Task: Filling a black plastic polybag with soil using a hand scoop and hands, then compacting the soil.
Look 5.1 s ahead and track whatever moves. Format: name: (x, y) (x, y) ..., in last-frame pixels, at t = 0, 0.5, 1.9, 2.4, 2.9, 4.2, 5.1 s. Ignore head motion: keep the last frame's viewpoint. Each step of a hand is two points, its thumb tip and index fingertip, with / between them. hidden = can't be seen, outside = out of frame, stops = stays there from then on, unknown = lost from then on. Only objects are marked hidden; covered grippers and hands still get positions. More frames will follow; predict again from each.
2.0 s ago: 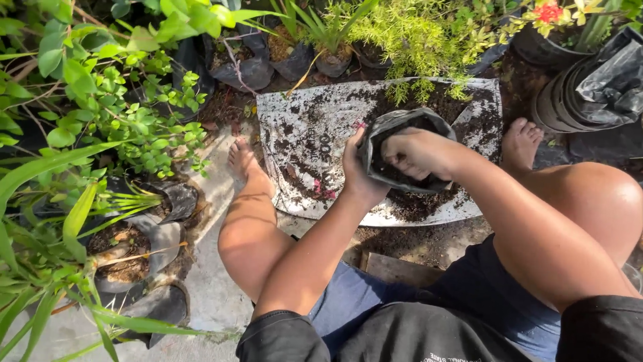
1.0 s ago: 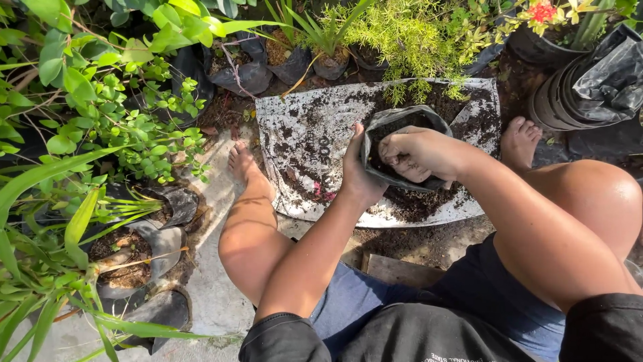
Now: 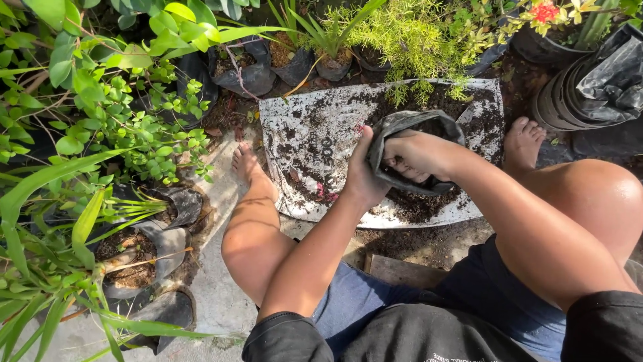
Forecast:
black plastic polybag with soil: (415, 152) (411, 151) (375, 134) (383, 140) (382, 135) (373, 133) (412, 164)
left hand: (357, 123)/(400, 121) (366, 124)/(399, 123) (329, 125)/(363, 112) (336, 122)/(374, 113) (333, 117)/(373, 117) (322, 123)/(356, 111) (351, 130)/(395, 121)
right hand: (386, 155)/(400, 163) (394, 140)/(405, 149) (357, 192)/(369, 130) (354, 202)/(360, 140) (356, 203)/(359, 144) (365, 192)/(372, 130) (410, 120)/(411, 122)

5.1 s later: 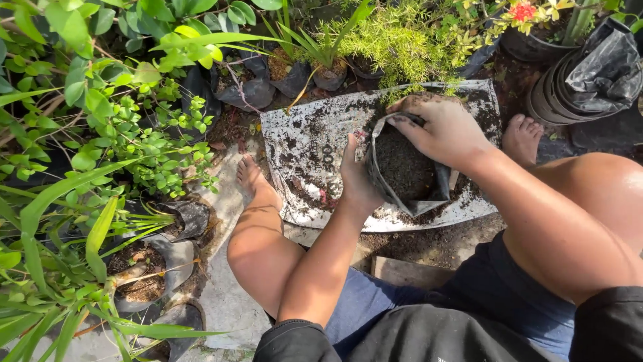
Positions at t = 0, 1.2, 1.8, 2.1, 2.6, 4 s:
black plastic polybag with soil: (407, 164) (381, 149) (381, 149) (378, 149) (374, 147) (374, 144)
left hand: (346, 135)/(389, 124) (341, 129)/(373, 121) (341, 126)/(372, 119) (337, 126)/(367, 116) (326, 127)/(359, 115) (331, 125)/(361, 119)
right hand: (400, 121)/(402, 124) (356, 214)/(359, 150) (356, 205)/(363, 142) (357, 205)/(365, 136) (357, 198)/(372, 132) (357, 207)/(357, 150)

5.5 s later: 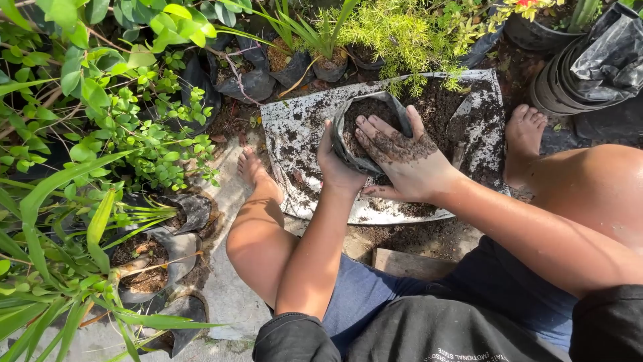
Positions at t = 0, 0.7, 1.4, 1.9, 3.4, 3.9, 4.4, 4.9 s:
black plastic polybag with soil: (371, 134) (369, 133) (392, 128) (403, 152) (372, 142) stops
left hand: (326, 119)/(356, 109) (323, 114)/(350, 112) (318, 120)/(357, 103) (353, 123)/(390, 113) (334, 129)/(363, 115) (334, 127)/(361, 119) (329, 127)/(355, 114) (326, 125)/(350, 114)
right hand: (363, 196)/(361, 133) (362, 193)/(357, 141) (417, 96)/(416, 97) (407, 114)/(409, 110) (370, 166)/(367, 122) (366, 161)/(369, 114) (367, 166)/(358, 115) (359, 206)/(348, 141)

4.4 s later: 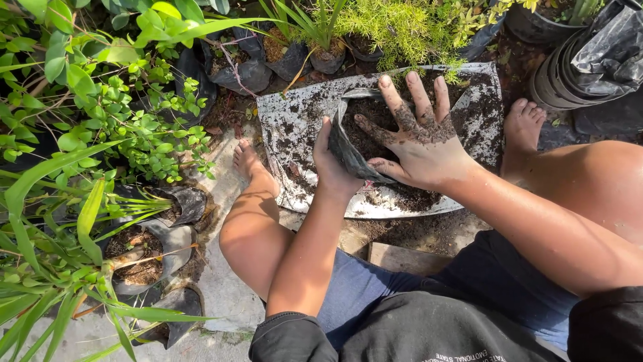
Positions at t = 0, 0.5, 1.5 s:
right hand: (368, 161)/(359, 109) (359, 202)/(347, 135) (363, 191)/(360, 128)

